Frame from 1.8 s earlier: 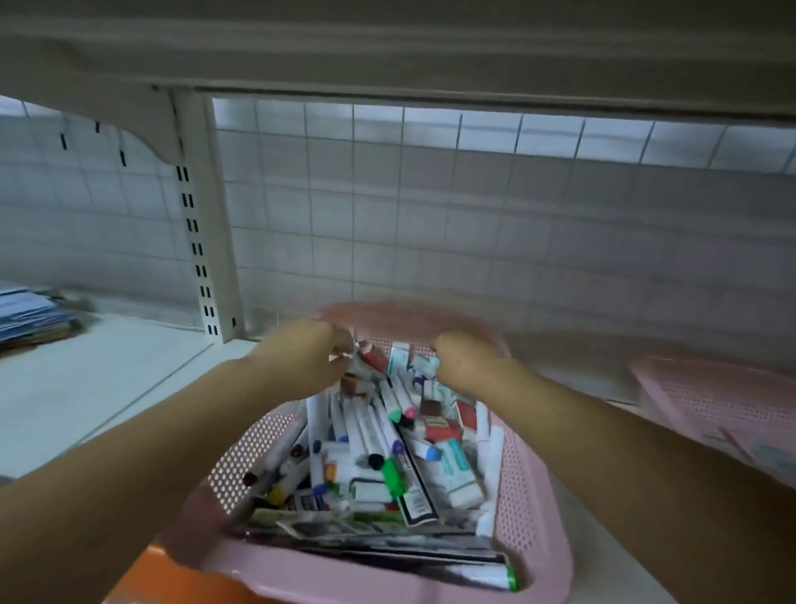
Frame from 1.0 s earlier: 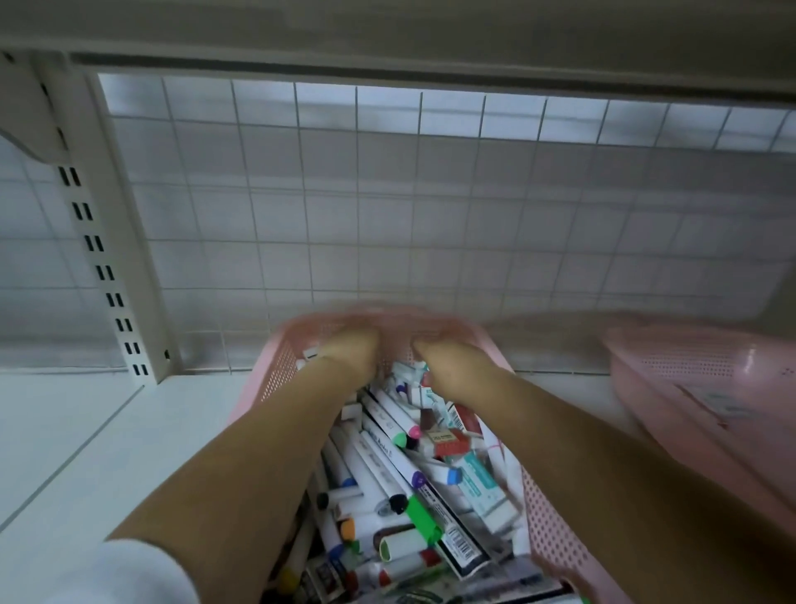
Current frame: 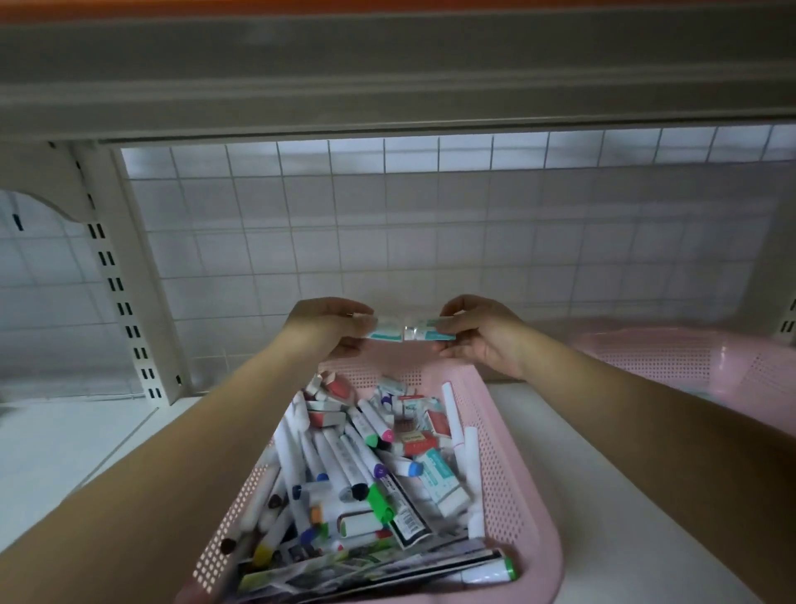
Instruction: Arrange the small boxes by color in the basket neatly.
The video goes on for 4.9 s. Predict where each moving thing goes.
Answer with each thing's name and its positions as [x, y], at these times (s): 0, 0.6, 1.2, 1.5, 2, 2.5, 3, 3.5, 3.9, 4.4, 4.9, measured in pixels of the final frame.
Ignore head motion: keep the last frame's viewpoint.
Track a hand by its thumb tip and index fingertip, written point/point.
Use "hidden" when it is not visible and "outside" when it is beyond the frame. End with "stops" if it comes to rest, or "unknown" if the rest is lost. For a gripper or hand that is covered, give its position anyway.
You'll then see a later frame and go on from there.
small teal and white box: [430, 331] [715, 337] [781, 413] outside [768, 420] outside stops
small teal and white box: [383, 330] [595, 320] [672, 354] [668, 360] [702, 368] [699, 366] [697, 358] [711, 357] [755, 423] [743, 433] [749, 435]
left hand: [373, 326]/[371, 313] [565, 329]/[570, 308] [647, 358]/[639, 346] [634, 357]/[636, 350] [667, 371]/[683, 361] [666, 373]/[682, 362] [658, 368]/[669, 343] [682, 369]/[680, 346] [680, 408]/[665, 388] [660, 413]/[659, 413] [665, 415]/[658, 415]
right hand: [435, 331]/[445, 318] [663, 344]/[679, 328] [730, 409]/[721, 403] [735, 413]/[739, 405] [723, 423]/[703, 397] [705, 351]/[684, 342] [707, 359]/[690, 356] [710, 366]/[698, 350] [771, 438]/[741, 413] [757, 446]/[727, 414] [754, 444]/[751, 421]

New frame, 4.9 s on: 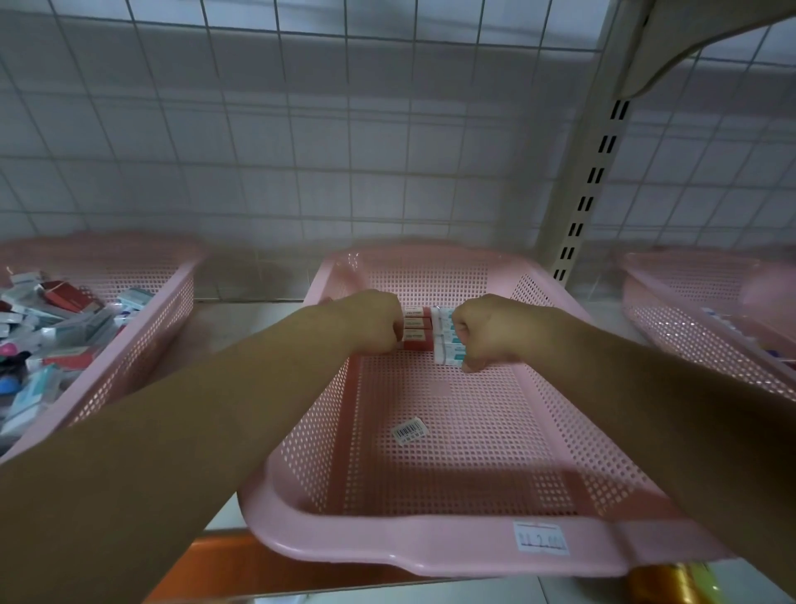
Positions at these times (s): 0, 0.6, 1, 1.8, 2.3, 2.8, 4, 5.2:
small red and white box: [67, 360] [67, 360] [67, 360] [67, 360] [68, 355] [46, 326] [23, 208] [381, 342]
small red and white box: hidden hidden hidden [130, 337] [127, 338] [124, 323] [109, 226] [420, 342]
left hand: [393, 337]/[400, 337] [394, 339]/[401, 335] [377, 270]/[390, 254] outside [81, 352]/[63, 361] [57, 337]/[75, 316] [70, 232]/[63, 214] [370, 324]/[378, 314]
right hand: [466, 367]/[465, 344] [465, 366]/[461, 341] [421, 296]/[412, 280] [109, 311]/[115, 312] [124, 331]/[128, 340] [116, 332]/[121, 320] [112, 233]/[100, 204] [426, 337]/[405, 325]

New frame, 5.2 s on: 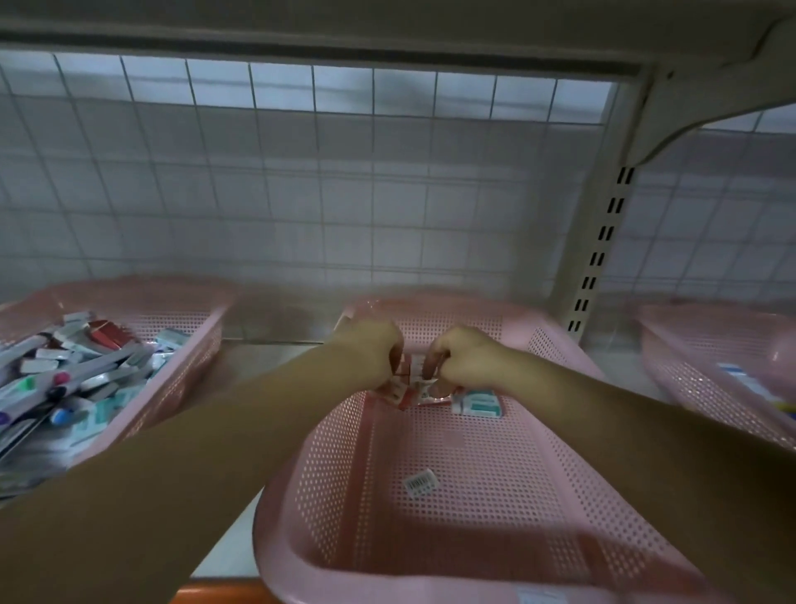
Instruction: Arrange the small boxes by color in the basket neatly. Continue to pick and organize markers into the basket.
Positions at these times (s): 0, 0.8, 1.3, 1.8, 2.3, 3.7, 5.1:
small red and white box: [396, 391] [396, 408] [397, 408] [387, 406] hidden hidden hidden
small red and white box: [434, 391] [433, 407] [431, 407] [434, 407] [434, 407] hidden hidden
white marker with mint green end: [65, 384] [65, 384] [65, 384] [65, 384] [65, 384] [65, 384] [16, 329]
left hand: [386, 372]/[394, 362] [393, 388]/[392, 381] [387, 389]/[387, 377] [333, 286]/[330, 274] [30, 285]/[44, 254] outside outside
right hand: [440, 387]/[420, 374] [440, 388]/[421, 387] [435, 401]/[430, 400] [381, 312]/[362, 303] [156, 289]/[142, 283] [4, 368]/outside [22, 336]/[43, 354]

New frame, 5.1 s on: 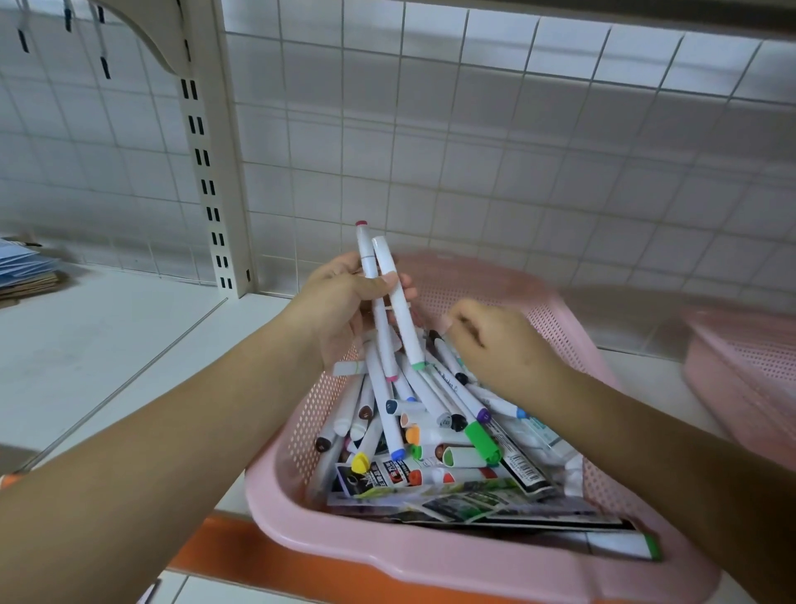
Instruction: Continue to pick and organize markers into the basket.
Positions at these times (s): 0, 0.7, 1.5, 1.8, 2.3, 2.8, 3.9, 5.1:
white marker with pink ends: [377, 303] [373, 304] [369, 297] [373, 299] [386, 305] [384, 308] [350, 299] [367, 320]
white marker with mint green end: [398, 303] [385, 298] [383, 294] [385, 296] [399, 302] [398, 302] [363, 285] [378, 310]
white marker with black cap: [448, 357] [446, 314] [400, 307] [403, 310] [416, 319] [412, 326] [379, 295] [392, 325]
white marker with purple ends: [455, 387] [455, 387] [477, 405] [505, 404] [441, 316] [432, 313] [392, 291] [407, 303]
white marker with black end: [437, 394] [437, 394] [437, 394] [437, 394] [437, 394] [437, 394] [443, 333] [422, 312]
left hand: [397, 279]/[402, 260] [397, 279]/[401, 266] [395, 272]/[400, 261] [402, 279]/[406, 268] [426, 288]/[429, 274] [433, 299]/[432, 283] [390, 261]/[382, 254] [420, 301]/[415, 274]
right hand: [441, 315]/[445, 334] [450, 334]/[443, 303] [438, 369]/[459, 376] [456, 376]/[482, 380] [416, 315]/[440, 309] [409, 326]/[439, 325] [429, 344]/[442, 347] [403, 326]/[430, 347]

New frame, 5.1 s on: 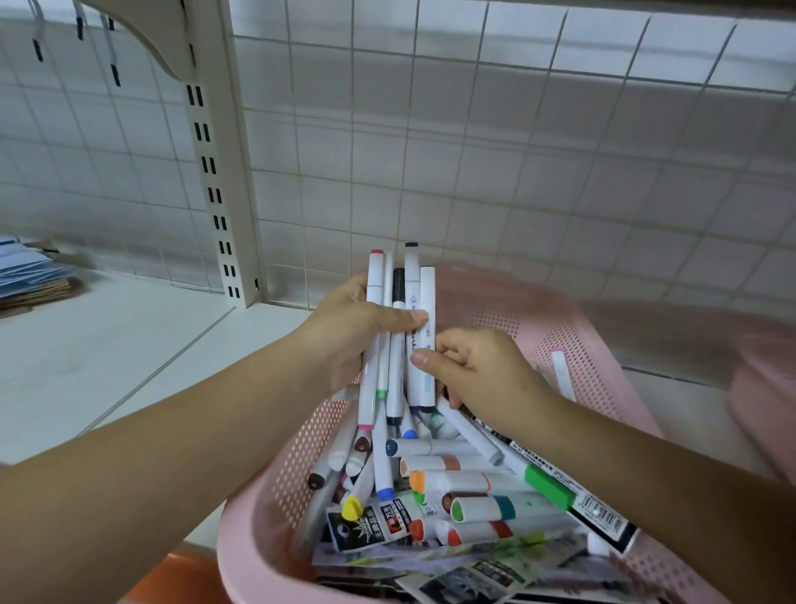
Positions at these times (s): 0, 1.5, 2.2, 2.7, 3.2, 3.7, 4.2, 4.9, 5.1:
white marker with pink ends: [371, 339] outside hidden outside outside hidden hidden hidden hidden
white marker with mint green end: [384, 326] outside hidden hidden hidden hidden outside outside outside
white marker with black cap: [397, 346] outside hidden outside outside outside outside outside outside
white marker with purple ends: [413, 324] outside hidden outside outside outside outside outside outside
white marker with black end: [428, 338] outside hidden outside outside outside hidden hidden hidden
left hand: [428, 320]/[425, 289] outside unknown
right hand: [410, 347]/[439, 370] outside unknown

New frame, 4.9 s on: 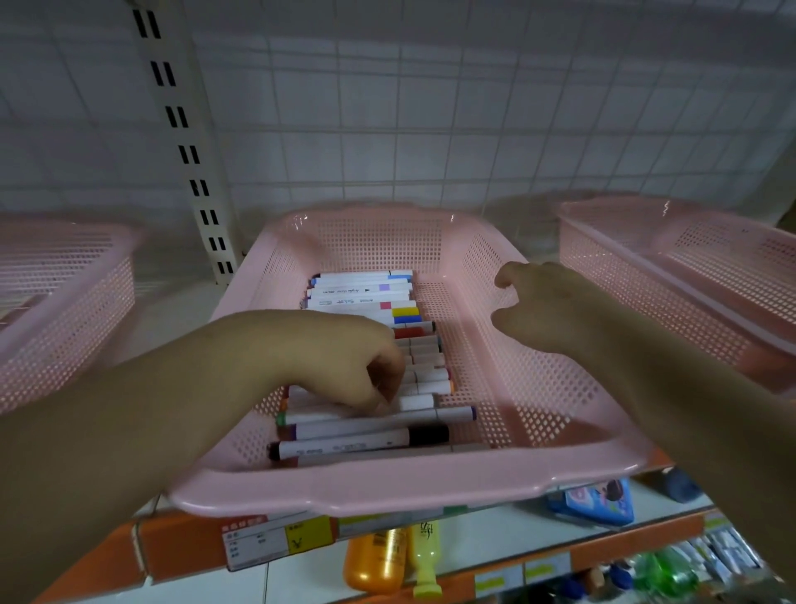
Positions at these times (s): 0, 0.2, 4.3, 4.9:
left hand: [395, 402]/[388, 402] [420, 433]/[394, 400] [410, 381]/[392, 321] [422, 329]/[408, 254]
right hand: [501, 310]/[495, 284] [502, 312]/[495, 284] [505, 304]/[494, 280] [491, 291]/[485, 257]

